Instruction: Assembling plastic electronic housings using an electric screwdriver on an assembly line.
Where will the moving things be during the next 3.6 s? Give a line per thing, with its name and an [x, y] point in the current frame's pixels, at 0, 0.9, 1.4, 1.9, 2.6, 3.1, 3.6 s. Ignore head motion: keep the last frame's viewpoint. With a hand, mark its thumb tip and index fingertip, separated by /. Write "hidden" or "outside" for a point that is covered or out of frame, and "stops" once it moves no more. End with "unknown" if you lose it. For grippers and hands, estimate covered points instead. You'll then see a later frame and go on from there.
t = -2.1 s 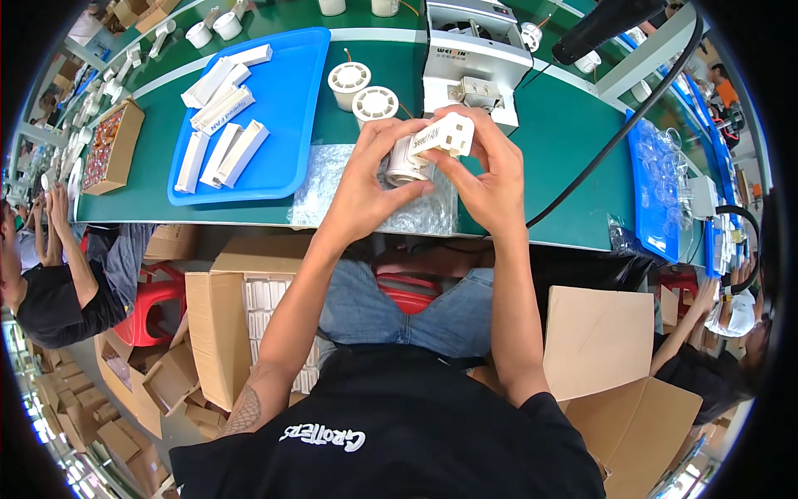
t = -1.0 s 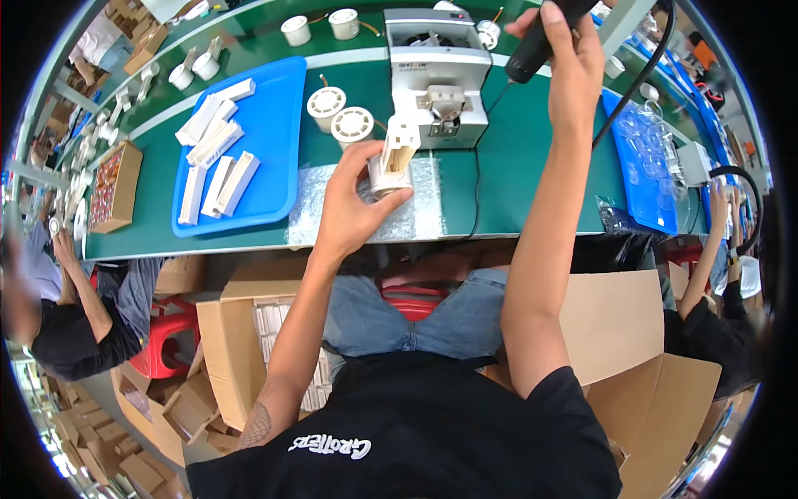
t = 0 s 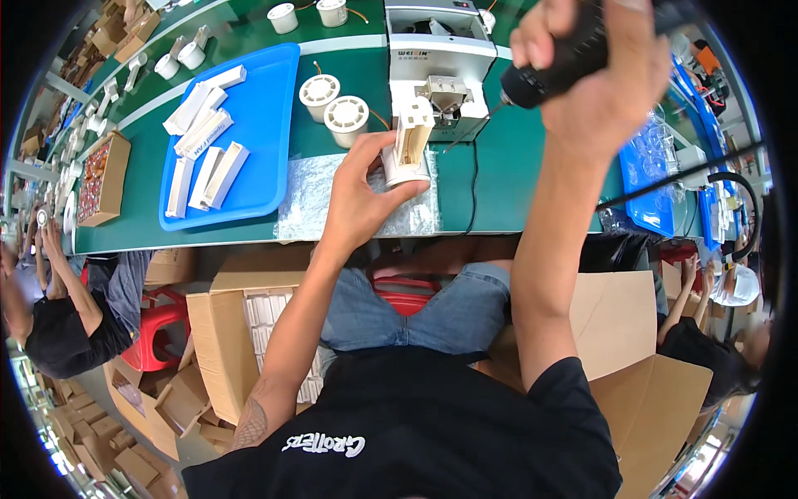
black electric screwdriver: [574, 60] [483, 59] [504, 26] [492, 62] [476, 62] [454, 62] [518, 21]
right hand: [657, 6]/outside outside outside outside outside outside outside

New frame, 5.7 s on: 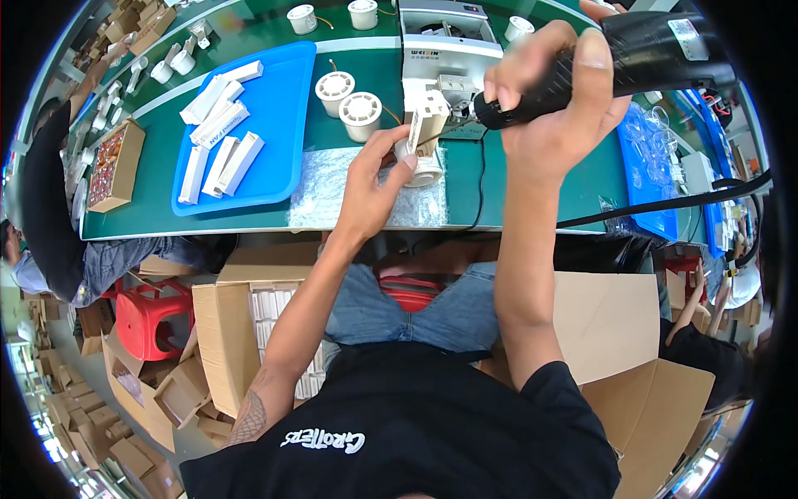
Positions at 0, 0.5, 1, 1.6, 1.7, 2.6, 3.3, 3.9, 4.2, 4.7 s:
white fan motor and handle assembly: [424, 140] [430, 135] [420, 136] [415, 152] [413, 153] [414, 159] [427, 154] [433, 152] [446, 152] [457, 150]
black electric screwdriver: [605, 69] [617, 83] [592, 70] [562, 65] [558, 65] [614, 78] [572, 24] stops
left hand: [419, 165]/[415, 132] [427, 171]/[414, 132] [424, 179]/[411, 129] [431, 189]/[422, 149] [430, 190]/[422, 148] [440, 169]/[431, 157] [445, 179]/[436, 153] [451, 182]/[432, 147] [456, 183]/[437, 146] [463, 177]/[444, 145]
right hand: [644, 107]/[644, 36] [632, 86]/[630, 33] [637, 94]/[631, 28] [628, 59]/[612, 7] [626, 55]/[608, 3] [640, 63]/[603, 14] [445, 168]/[450, 166] [449, 172]/[443, 152] [465, 168]/[461, 155] [471, 181]/[472, 174]

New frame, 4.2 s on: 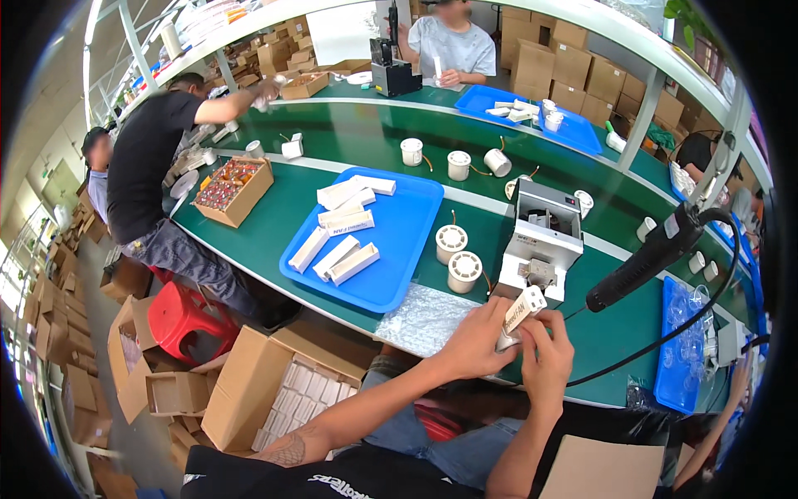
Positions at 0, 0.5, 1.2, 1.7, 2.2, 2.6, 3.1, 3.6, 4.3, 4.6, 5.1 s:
white fan motor and handle assembly: [519, 317] [527, 317] [326, 163] [305, 172] [291, 178] stops
white cylindrical motor housing: [411, 152] [411, 152] [411, 152] [411, 152] [386, 123] [328, 256] [485, 326] [491, 334] [479, 332] [486, 335] [478, 329]
white rectangular handle housing: [349, 223] [349, 223] [349, 223] [349, 223] [349, 223] [369, 216] [558, 333] [539, 300] [536, 296] [536, 300] [523, 307]
left hand: [517, 344]/[513, 310] [525, 340]/[518, 311] [338, 193]/[333, 166] [331, 157]/[337, 143] [382, 123]/[385, 113] [305, 224]/[333, 228] [490, 309]/[500, 309] [499, 320]/[503, 323] [498, 326]/[504, 321] [497, 326]/[504, 322] [488, 345]/[497, 307]
right hand: [529, 334]/[530, 323] [529, 345]/[532, 339] [558, 347]/[564, 336] [556, 357]/[558, 355] [438, 262]/[436, 254] [388, 229]/[394, 213] [531, 346]/[541, 314] [516, 292]/[525, 281] [527, 283]/[536, 279] [523, 289]/[531, 285] [501, 309]/[518, 297]

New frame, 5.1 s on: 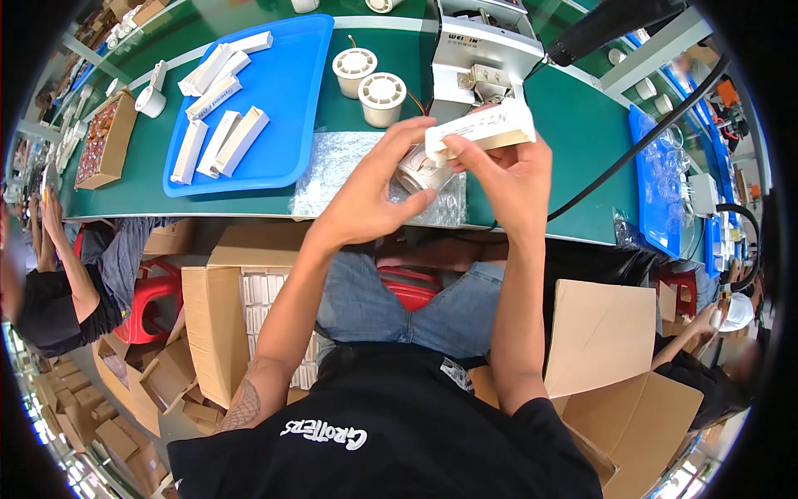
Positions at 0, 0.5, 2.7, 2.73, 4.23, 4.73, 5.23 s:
black electric screwdriver: [605, 25] [605, 25] [674, 82] [655, 66] [625, 64] [580, 39] [558, 67]
white cylindrical motor housing: [421, 172] [426, 179] [436, 155] [431, 155] [433, 158] stops
white rectangular handle housing: [481, 131] [460, 159] [450, 114] [442, 113] [450, 115] [448, 114] [456, 115]
left hand: [442, 191]/[439, 139] [448, 205]/[444, 137] [447, 181]/[434, 123] stops
right hand: [448, 140]/[466, 121] [430, 168]/[456, 141] [700, 65]/[671, 25] unknown

